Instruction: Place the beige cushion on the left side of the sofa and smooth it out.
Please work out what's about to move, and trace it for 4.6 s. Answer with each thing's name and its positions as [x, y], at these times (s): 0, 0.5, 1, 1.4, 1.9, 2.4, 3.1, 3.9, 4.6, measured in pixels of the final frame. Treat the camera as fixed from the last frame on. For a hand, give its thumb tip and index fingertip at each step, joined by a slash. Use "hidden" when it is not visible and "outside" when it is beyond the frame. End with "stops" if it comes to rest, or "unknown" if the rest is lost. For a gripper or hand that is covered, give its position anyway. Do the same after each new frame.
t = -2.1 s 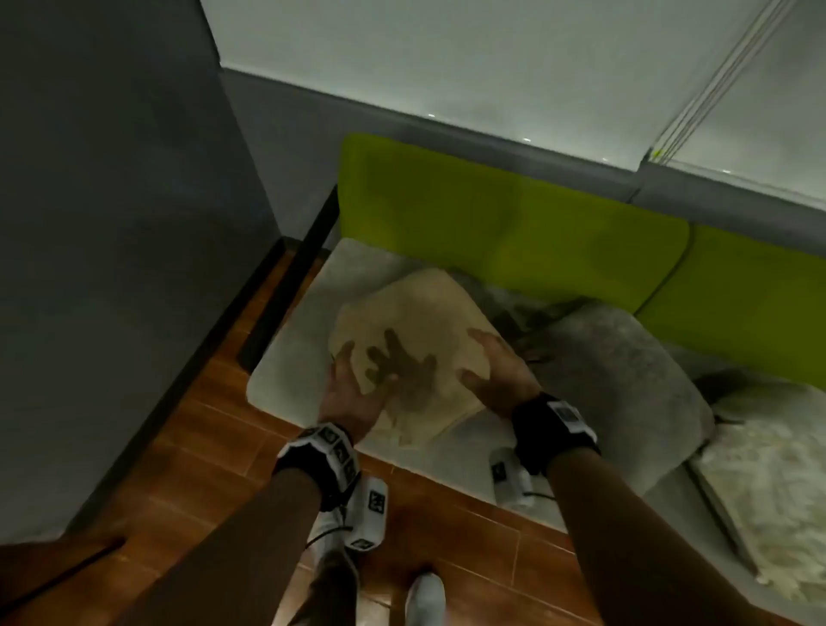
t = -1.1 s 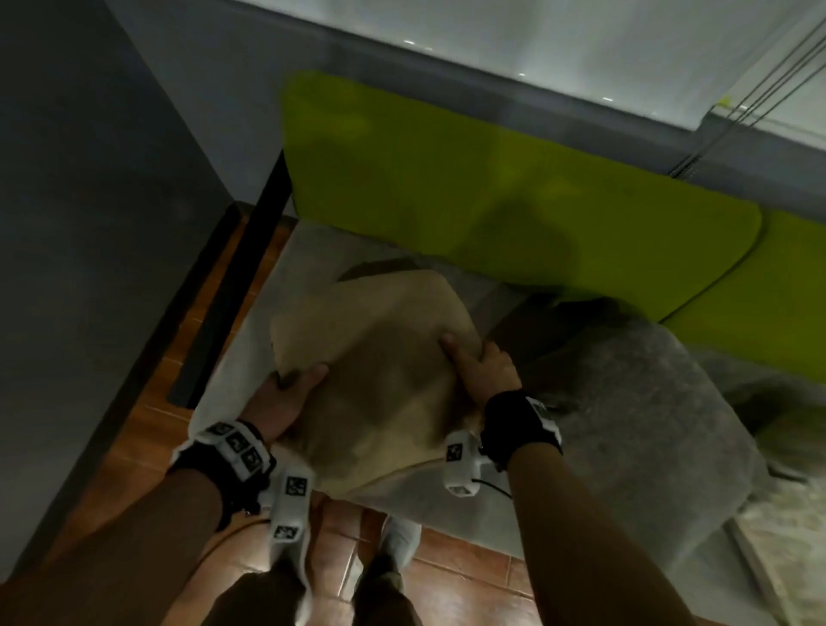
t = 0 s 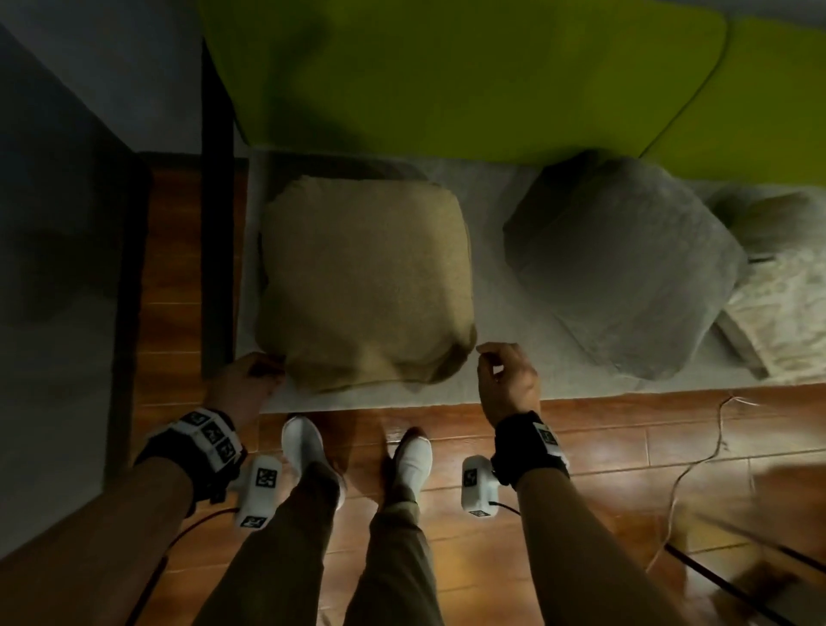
beige cushion: [366, 280] [368, 273] [365, 257] [360, 261] [366, 290] [374, 278] [373, 293] [366, 290] [364, 303]
left hand: [277, 383]/[283, 374] [288, 369]/[283, 354] [269, 324]/[270, 303] [257, 326]/[259, 309] [264, 410]/[248, 396] [241, 390]/[243, 387] [239, 422]/[243, 427] [250, 400]/[246, 391] [265, 402]/[255, 405]
right hand: [485, 357]/[480, 350] [453, 349]/[441, 347] [494, 310]/[490, 311] [494, 320]/[499, 317] [491, 373]/[493, 354] [486, 341]/[481, 350] [499, 399]/[499, 384] [512, 357]/[508, 358] [488, 348]/[488, 342]

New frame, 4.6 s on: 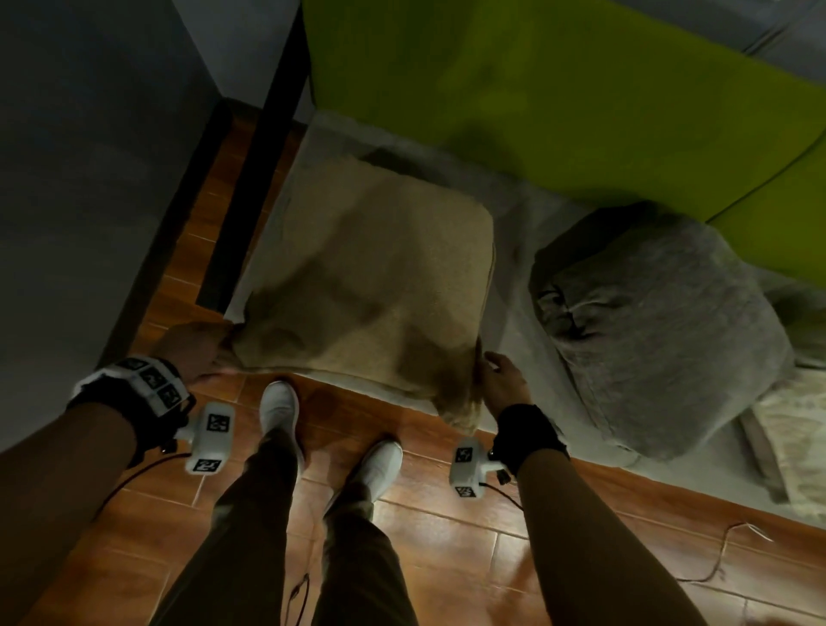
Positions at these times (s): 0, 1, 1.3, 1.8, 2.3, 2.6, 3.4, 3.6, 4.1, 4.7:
left hand: [238, 336]/[230, 338] [384, 333]/[380, 259] [392, 333]/[383, 262] [398, 312]/[375, 251] [399, 330]/[385, 254] [389, 316]/[377, 252] [392, 338]/[378, 260] [386, 326]/[377, 263] [322, 339]/[304, 301] [281, 300]/[240, 259]
right hand: [478, 361]/[481, 357] [395, 318]/[430, 288] [414, 354]/[447, 323] [383, 329]/[401, 292] [442, 344]/[471, 319] [385, 301]/[413, 271] [457, 353]/[493, 330] [383, 299]/[402, 263] [385, 303]/[409, 267] [395, 296]/[418, 259]

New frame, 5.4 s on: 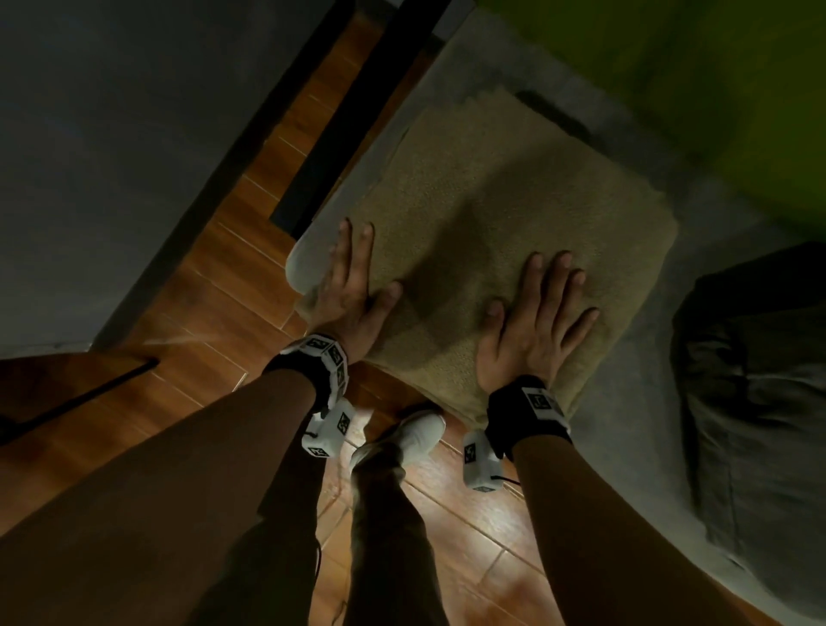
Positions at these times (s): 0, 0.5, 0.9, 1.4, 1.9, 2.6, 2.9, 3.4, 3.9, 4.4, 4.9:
beige cushion: [497, 258] [491, 265] [481, 271] [496, 262] [483, 266] [498, 252] [502, 246] [502, 246] [486, 264] [489, 272] [495, 268]
left hand: [395, 281]/[364, 222] [314, 270]/[312, 283] [256, 267]/[238, 273] [400, 255]/[396, 201] [275, 293]/[280, 299] [478, 215]/[500, 159] [476, 215]/[494, 134] [475, 46]/[489, 47] [459, 123]/[450, 139] [420, 114]/[424, 131] [437, 62]/[447, 64]
right hand: [493, 300]/[539, 258] [560, 389]/[570, 391] [602, 402]/[599, 409] [574, 374]/[604, 345] [564, 486]/[557, 486] [545, 269]/[565, 208] [551, 262]/[586, 208] [721, 198]/[701, 187] [667, 228]/[639, 225] [731, 224]/[728, 230] [734, 199]/[733, 205]

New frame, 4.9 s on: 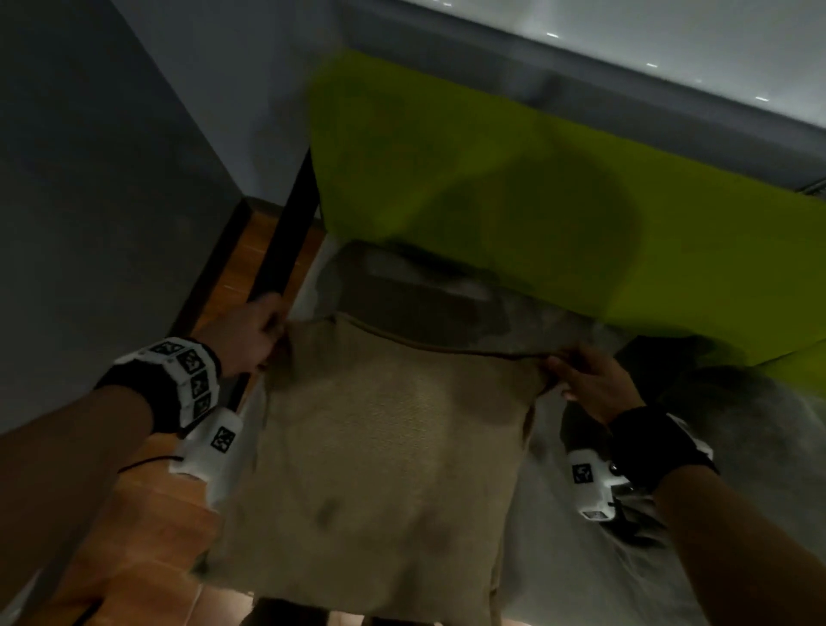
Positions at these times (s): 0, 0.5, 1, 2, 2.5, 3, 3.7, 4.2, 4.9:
beige cushion: [381, 465] [387, 466] [386, 473] [387, 467] [383, 435] stops
left hand: [284, 328]/[291, 329] [317, 329]/[312, 333] [320, 367]/[317, 373] [275, 307]/[282, 305] [375, 424]/[397, 342] [381, 413]/[393, 340] [378, 447]/[400, 358] [401, 379]/[423, 333] [380, 330]/[363, 274]
right hand: [544, 356]/[548, 357] [558, 374]/[558, 368] [557, 363]/[560, 362] [567, 397]/[566, 391] [457, 429]/[449, 373] [438, 409]/[433, 358] [487, 403]/[513, 370] [441, 385]/[449, 339] [508, 364]/[541, 330]

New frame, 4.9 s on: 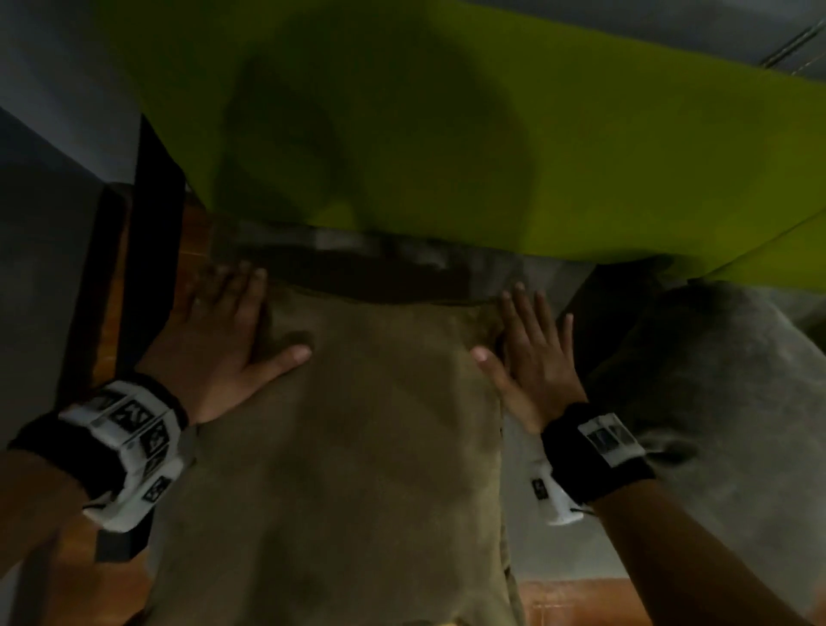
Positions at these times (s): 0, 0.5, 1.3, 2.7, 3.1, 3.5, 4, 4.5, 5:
left hand: [305, 347]/[268, 273] [319, 409]/[315, 336] [330, 511]/[355, 424] [289, 359]/[284, 308] [280, 303]/[266, 295] [209, 288]/[216, 258] [190, 343]/[182, 354] [183, 368]/[197, 373] [189, 276]/[187, 269]
right hand: [472, 346]/[501, 292] [422, 416]/[412, 354] [406, 496]/[388, 422] [500, 344]/[487, 322] [490, 312]/[488, 300] [521, 311]/[518, 306] [508, 353]/[506, 351] [512, 370]/[502, 364] [519, 309]/[524, 321]

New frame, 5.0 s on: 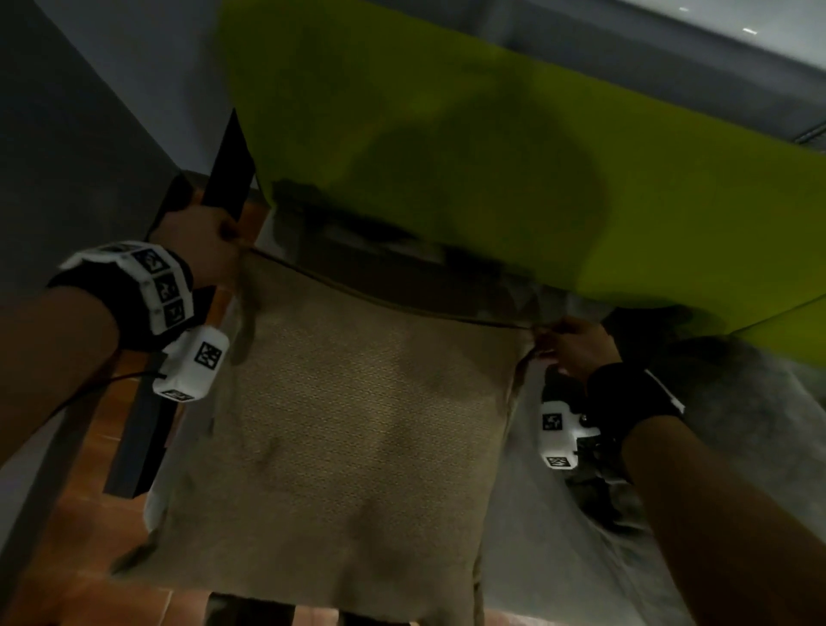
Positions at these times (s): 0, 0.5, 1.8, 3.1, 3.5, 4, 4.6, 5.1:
beige cushion: [351, 439] [354, 437] [356, 444] [369, 253] [349, 196] [333, 183] [343, 196] [346, 191]
left hand: [242, 247]/[240, 242] [325, 427]/[327, 343] [193, 435]/[194, 452] [264, 306]/[232, 175] [261, 271]/[227, 141] [268, 233]/[200, 123] [274, 242]/[215, 124] [213, 204]/[203, 138]
right hand: [532, 331]/[535, 343] [398, 453]/[402, 385] [495, 484]/[491, 490] [453, 354]/[556, 282] [413, 291]/[534, 205] [397, 274]/[488, 208] [399, 284]/[480, 222] [482, 346]/[525, 308]

